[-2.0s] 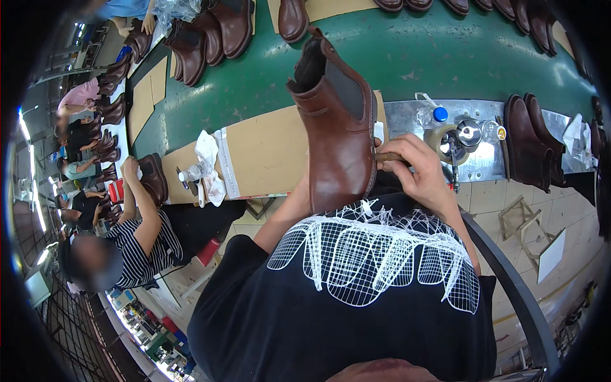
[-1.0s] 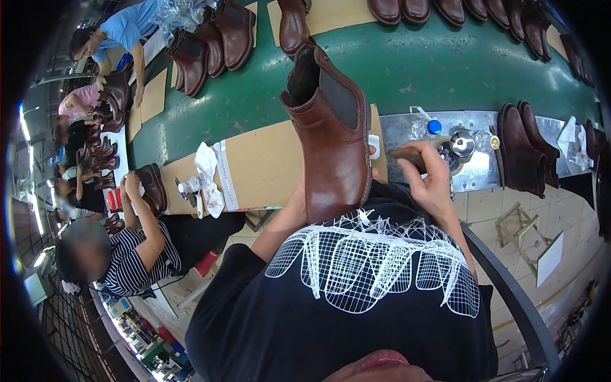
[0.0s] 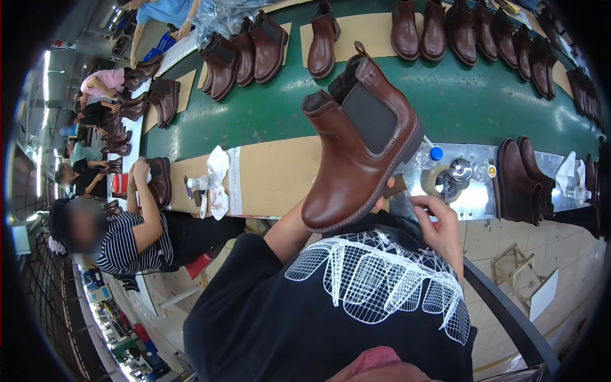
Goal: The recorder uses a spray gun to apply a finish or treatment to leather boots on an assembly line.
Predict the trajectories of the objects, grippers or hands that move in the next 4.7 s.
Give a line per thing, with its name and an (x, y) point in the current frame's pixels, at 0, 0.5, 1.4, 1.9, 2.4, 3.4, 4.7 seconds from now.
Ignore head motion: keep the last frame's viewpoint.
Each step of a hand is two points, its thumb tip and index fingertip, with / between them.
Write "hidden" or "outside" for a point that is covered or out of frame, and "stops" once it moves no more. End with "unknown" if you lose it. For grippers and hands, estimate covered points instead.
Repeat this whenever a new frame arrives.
brown leather ankle boot: (361, 145) (361, 156) (367, 162) (370, 171) (372, 172) (366, 172) (361, 169)
small brown rubbing block: (395, 185) (397, 185) (400, 184) (398, 191) (408, 188) (424, 182) (398, 194)
left hand: (386, 175)/(392, 146) (379, 161)/(392, 154) (389, 210)/(392, 185) (389, 221)/(390, 194) (383, 194)/(389, 192) (358, 168)/(389, 184) (345, 164)/(379, 163)
right hand: (416, 209)/(415, 197) (394, 199)/(399, 186) (393, 189)/(400, 181) (398, 193)/(405, 187) (401, 197)/(404, 185) (416, 188)/(422, 180) (454, 216)/(463, 209)

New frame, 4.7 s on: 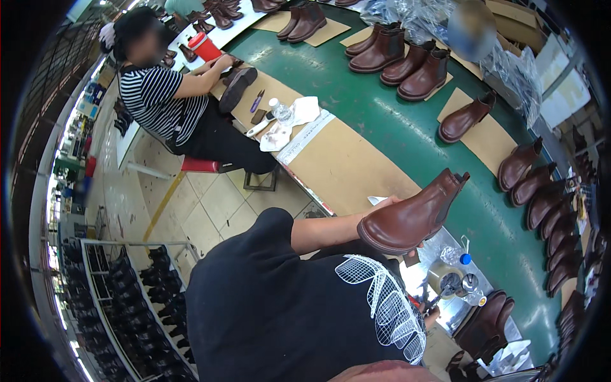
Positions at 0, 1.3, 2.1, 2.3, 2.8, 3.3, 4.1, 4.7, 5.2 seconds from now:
brown leather ankle boot: (415, 218) (431, 204) (437, 203) (440, 204) (443, 202) (446, 197) (447, 183) (450, 183) (444, 192)
metal spray gun with cup: (453, 289) (482, 320) (515, 292) (514, 291) (503, 293) (496, 295) (494, 293) (496, 300) (508, 297)
left hand: (409, 205)/(430, 225) (422, 202)/(436, 209) (430, 204)/(443, 211) (435, 217)/(446, 212) (440, 208)/(451, 213) (439, 195)/(452, 206) (435, 167)/(460, 197) (436, 173)/(459, 196) (434, 178)/(454, 202)
right hand: (423, 305)/(433, 305) (452, 322)/(467, 319) (466, 298)/(482, 286) (466, 297)/(481, 286) (453, 301)/(470, 290) (447, 304)/(462, 294) (443, 311)/(457, 296) (449, 315)/(461, 300) (464, 311)/(476, 296)

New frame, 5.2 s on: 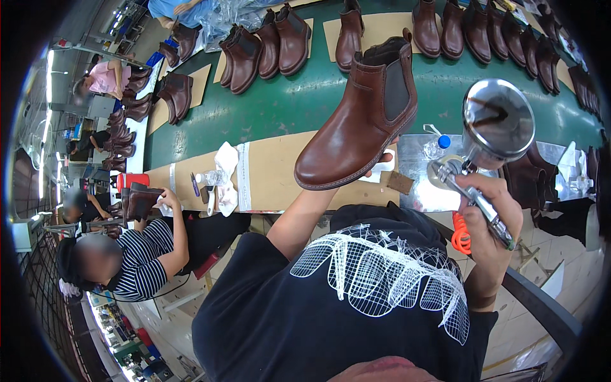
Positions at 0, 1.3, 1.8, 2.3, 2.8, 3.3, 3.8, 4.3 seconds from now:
brown leather ankle boot: (363, 117) (456, 155) (450, 106) (460, 73) (385, 86) outside (424, 8) (412, 7)
metal spray gun with cup: (482, 164) (506, 165) (499, 173) (479, 174) (503, 163) (489, 159) (481, 163) (485, 168)
left hand: (342, 116)/(381, 114) (354, 138)/(365, 115) (366, 141)/(346, 104) (375, 140)/(344, 100) (336, 137)/(356, 130) (366, 47)/(396, 52) (393, 53)/(389, 60) (339, 69)/(346, 79)
right hand: (459, 210)/(464, 181) (488, 191)/(486, 172) (471, 208)/(477, 183) (449, 217)/(460, 189) (490, 196)/(485, 174) (479, 191)/(479, 170) (470, 190)/(474, 170) (474, 194)/(471, 178)

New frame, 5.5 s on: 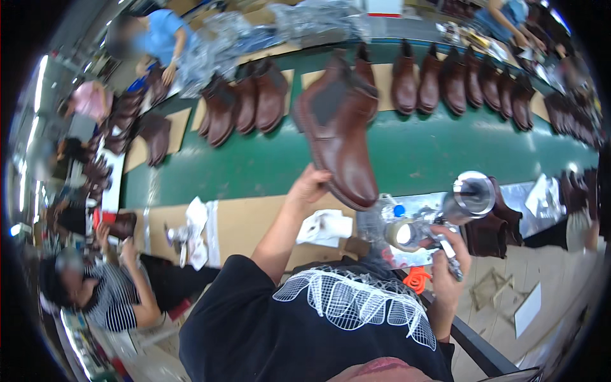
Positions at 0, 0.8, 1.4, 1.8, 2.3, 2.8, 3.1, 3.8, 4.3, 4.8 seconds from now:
brown leather ankle boot: (339, 129) (351, 164) (344, 157) (348, 162) (348, 172) (342, 186) stops
metal spray gun with cup: (454, 220) (463, 187) (417, 211) (447, 203) (472, 198) (461, 195) (455, 189) (458, 199) (441, 207) (422, 216)
left hand: (325, 174)/(331, 152) (353, 219)/(337, 187) (351, 212)/(334, 176) (349, 215)/(336, 179) (323, 199)/(333, 181) (298, 183)/(334, 185) (299, 185)/(333, 188) (314, 193)/(345, 197) (310, 190)/(339, 191) (310, 187)/(339, 190)
right hand: (432, 254)/(431, 231) (450, 214)/(445, 193) (398, 249)/(404, 225) (427, 230)/(430, 213) (457, 219)/(456, 205) (445, 224)/(445, 204) (436, 221)/(438, 201) (443, 230)/(441, 207) (421, 249)/(424, 219) (403, 251)/(408, 230)

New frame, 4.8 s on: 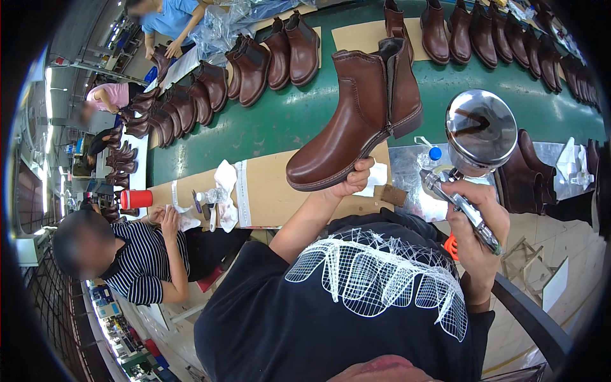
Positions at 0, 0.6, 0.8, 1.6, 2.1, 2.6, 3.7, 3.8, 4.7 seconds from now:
brown leather ankle boot: (361, 119) (355, 122) (356, 118) (364, 35) (370, 45) stops
brown leather ankle boot: (303, 51) (303, 51) (303, 51) (303, 51) (303, 51) (309, 37) (295, 114) (290, 120) (262, 157)
metal spray gun with cup: (468, 174) (477, 169) (484, 163) (478, 133) (464, 132) (439, 116) (488, 214) (480, 222) (457, 195)
left hand: (339, 138)/(372, 140) (321, 131)/(370, 135) (318, 130)/(370, 131) (357, 65)/(374, 70) (330, 91)/(334, 94) (318, 60)/(324, 66) (357, 159)/(328, 113) (354, 165)/(324, 121) (317, 194)/(315, 151)
right hand: (444, 217)/(450, 190) (460, 202)/(461, 183) (469, 195)/(468, 177) (471, 191)/(469, 178) (467, 198)/(461, 177) (456, 181)/(449, 165) (475, 230)/(472, 203) (469, 238)/(469, 208) (454, 205)/(460, 192)

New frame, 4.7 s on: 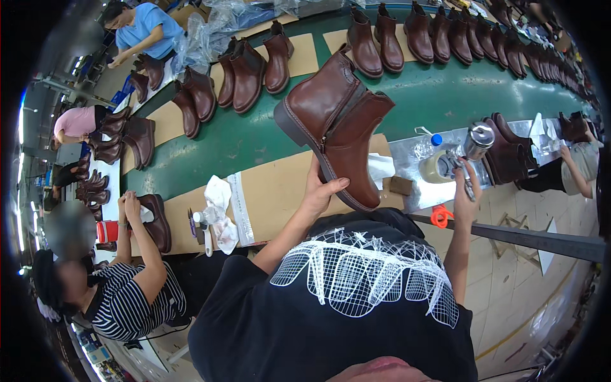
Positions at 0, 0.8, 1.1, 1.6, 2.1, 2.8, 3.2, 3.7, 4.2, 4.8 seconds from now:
brown leather ankle boot: (336, 126) (337, 167) (333, 167) (328, 189) (323, 189) (323, 188) (315, 191) (309, 190) (308, 192) (315, 193)
small brown rubbing block: (401, 186) (401, 186) (401, 186) (401, 186) (409, 188) (419, 191) (359, 182) (342, 188) (331, 187) (342, 198)
metal spray gun with cup: (468, 156) (452, 162) (449, 158) stops
left hand: (346, 180)/(331, 144) (354, 198)/(347, 187) (362, 204)/(356, 187) (323, 214)/(324, 208) (309, 167)/(308, 171) (322, 166)/(325, 168) (324, 166)/(330, 171) (322, 169)/(330, 177) (326, 170)/(333, 181) (329, 176)/(333, 185)
right hand: (458, 171)/(460, 160) (439, 184)/(462, 179) (433, 209)/(452, 199) (375, 219)/(373, 190) (379, 198)/(376, 179) (421, 197)/(425, 188) (356, 190)/(358, 176) (340, 193)/(342, 185) (336, 194)/(338, 188) (344, 203)/(342, 195)

